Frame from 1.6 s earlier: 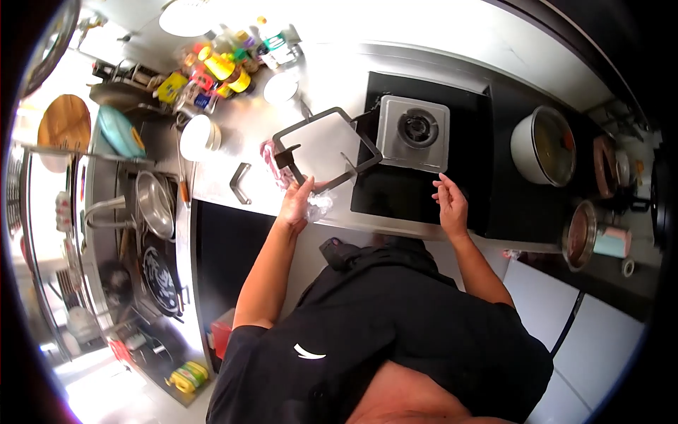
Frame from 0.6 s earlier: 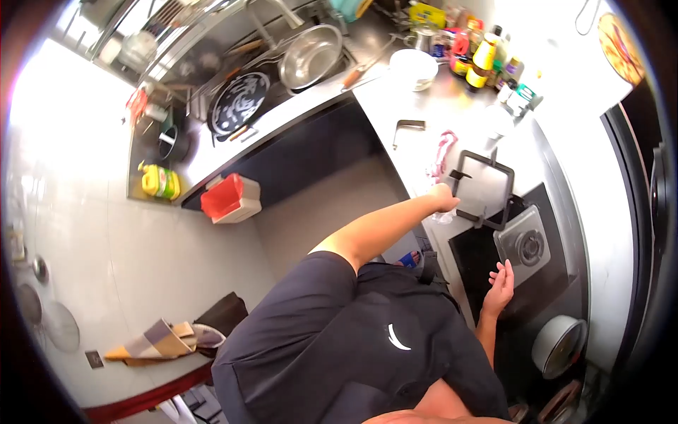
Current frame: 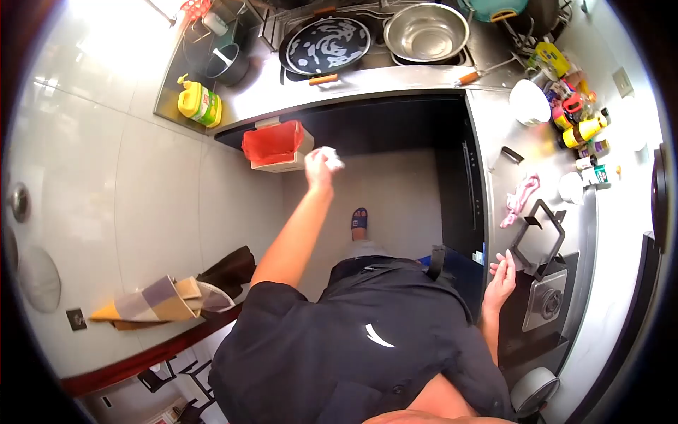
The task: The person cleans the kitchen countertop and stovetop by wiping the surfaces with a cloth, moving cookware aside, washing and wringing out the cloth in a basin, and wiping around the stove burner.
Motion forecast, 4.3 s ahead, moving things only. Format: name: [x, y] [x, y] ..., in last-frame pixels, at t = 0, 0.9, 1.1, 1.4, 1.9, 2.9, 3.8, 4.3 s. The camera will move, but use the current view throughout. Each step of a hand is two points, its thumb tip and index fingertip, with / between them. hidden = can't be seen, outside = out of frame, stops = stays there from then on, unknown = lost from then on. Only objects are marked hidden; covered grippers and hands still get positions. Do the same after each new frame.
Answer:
pink cleaning cloth: hidden hidden hidden hidden hidden hidden outside [341, 45]
left hand: [324, 153]/[326, 149] [278, 140]/[278, 141] [274, 143]/[278, 146] [274, 145]/[279, 147] [256, 26]/[256, 22] unknown
right hand: [504, 262]/[507, 250] [442, 203]/[446, 194] [444, 195]/[441, 196] [446, 170]/[443, 174] [453, 117]/[453, 117] [485, 111]/[484, 111] unknown

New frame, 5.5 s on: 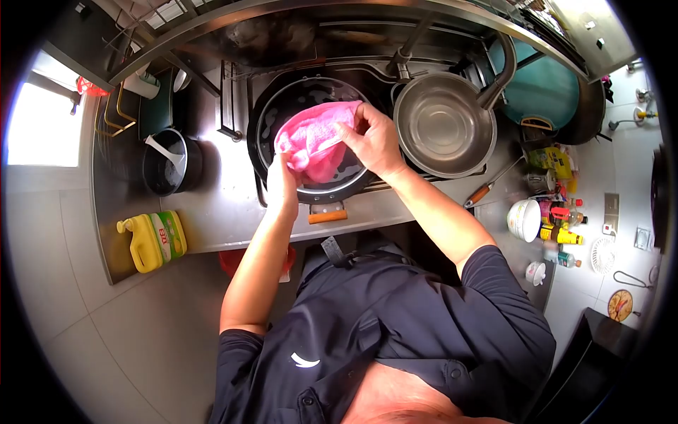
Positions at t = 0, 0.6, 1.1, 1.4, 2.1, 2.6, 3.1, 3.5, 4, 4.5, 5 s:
left hand: [284, 150]/[299, 152] [317, 144]/[309, 145] [298, 130]/[322, 127] [309, 132]/[319, 128] [304, 126]/[315, 130] [295, 138]/[314, 141] [309, 133]/[320, 132] [299, 137]/[317, 140] [307, 140]/[318, 136] [297, 135]/[324, 138] [312, 140]/[318, 135]
right hand: [335, 128]/[346, 123] [333, 135]/[326, 106] [305, 135]/[306, 130] [309, 125]/[315, 127] [294, 132]/[301, 134] [317, 124]/[331, 120] [304, 135]/[311, 134] [322, 125]/[333, 123] [307, 134]/[314, 135] [317, 131]/[321, 133] [316, 128]/[320, 129]

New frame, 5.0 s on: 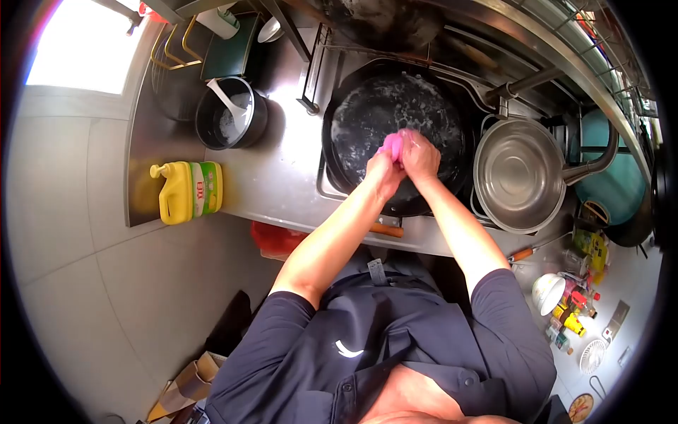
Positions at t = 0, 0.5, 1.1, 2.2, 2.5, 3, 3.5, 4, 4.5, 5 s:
pink cleaning cloth: [394, 146] [397, 151] [420, 158] [423, 163] [414, 171] [413, 154] [436, 176] [429, 162] [423, 150] [464, 179]
left hand: [395, 144]/[401, 140] [385, 143]/[398, 162] [413, 125]/[437, 147] [428, 146]/[433, 164] [433, 160]/[426, 168] [424, 160]/[415, 160] [439, 175]/[434, 183] [413, 171]/[402, 170] [425, 170]/[419, 163] [459, 169]/[450, 183]
right hand: [404, 134]/[405, 135] [404, 133]/[405, 135] [438, 124]/[421, 124] [429, 137]/[428, 127] [411, 135]/[422, 137] [421, 131]/[422, 132] [440, 130]/[432, 157] [425, 129]/[415, 136] [425, 146]/[432, 139] [469, 191]/[485, 165]

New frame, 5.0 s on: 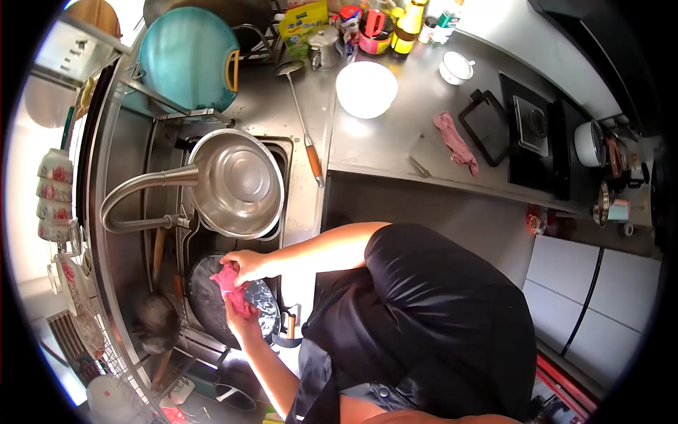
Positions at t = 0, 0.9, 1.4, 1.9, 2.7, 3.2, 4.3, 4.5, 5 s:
pink cleaning cloth: [231, 287] [350, 265] [507, 245] [541, 242] [535, 180] [550, 185] [585, 219] [581, 199] [589, 181]
left hand: [223, 297]/[237, 296] [328, 269]/[331, 250] [510, 256]/[515, 238] [544, 260]/[560, 254] [490, 204]/[490, 198] [506, 178]/[503, 174] [514, 195]/[510, 192] [513, 195]/[509, 192] [538, 208]/[533, 207]
right hand: [235, 287]/[219, 262] [375, 269]/[375, 250] [506, 252]/[509, 240] [517, 226]/[520, 220] [522, 182]/[527, 172] [541, 192]/[549, 177] [584, 219]/[584, 213] [576, 194]/[581, 190] [591, 171]/[595, 168]

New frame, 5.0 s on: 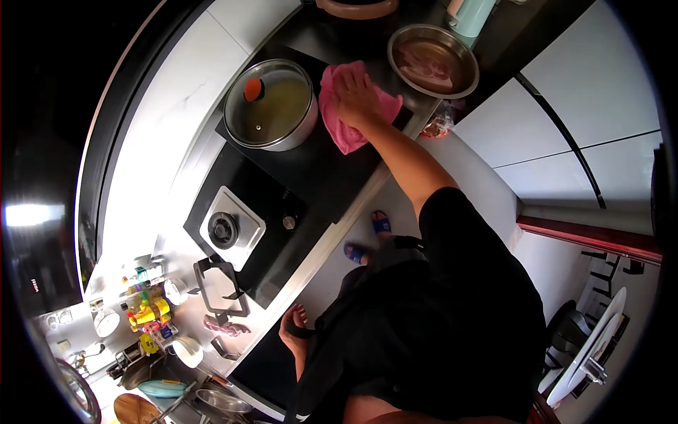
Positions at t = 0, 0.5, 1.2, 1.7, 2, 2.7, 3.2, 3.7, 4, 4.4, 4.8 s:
pink cleaning cloth: [355, 106] [365, 130] [284, 69] [363, 112] [357, 109] [330, 147] [257, 144] [251, 134] [309, 171] [309, 179] [343, 138]
white pot with glass lid: [270, 105] [270, 105] [270, 105] [270, 105] [269, 108] [273, 80] stops
left hand: [293, 310]/[295, 306] [287, 284]/[288, 278] [295, 271]/[296, 269] [234, 155]/[240, 155] [248, 126]/[256, 133] [248, 93]/[255, 104] [316, 207]/[291, 203] [333, 216]/[310, 206] [331, 215]/[318, 205] [304, 211]/[322, 213] [303, 208]/[320, 202]
right hand: [336, 99]/[339, 79] [350, 131]/[343, 111] [277, 71]/[269, 59] [356, 133]/[346, 113] [338, 118]/[330, 98] [318, 177]/[301, 160] [236, 154]/[230, 132] [241, 145]/[238, 124] [320, 189]/[304, 168] [323, 203]/[305, 193] [346, 144]/[333, 131]

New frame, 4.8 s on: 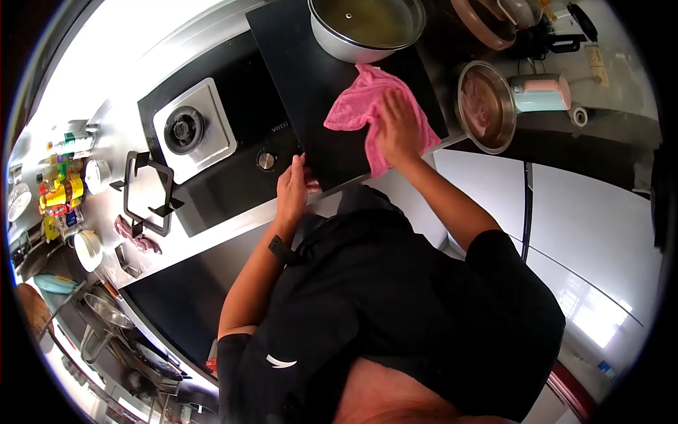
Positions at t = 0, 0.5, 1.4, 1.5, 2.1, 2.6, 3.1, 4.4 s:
pink cleaning cloth: [379, 114] [380, 117] [427, 174] [437, 182] [477, 208] [495, 185] [511, 156] [440, 98]
steel basin with raw pork: [486, 107] [486, 107] [486, 107] [486, 107] [486, 107] [486, 109] [505, 121] [413, 164]
left hand: [295, 156]/[309, 156] [294, 161]/[303, 160] [342, 132]/[342, 127] [380, 134]/[377, 131] [474, 150]/[462, 151] [465, 131]/[459, 126] [479, 144]/[470, 137] [383, 231]/[379, 227]
right hand: [377, 121]/[374, 102] [394, 120]/[388, 108] [446, 172]/[437, 165] [453, 181]/[443, 173] [489, 208]/[483, 197] [505, 186]/[497, 178] [515, 158]/[510, 148] [435, 123]/[429, 111]

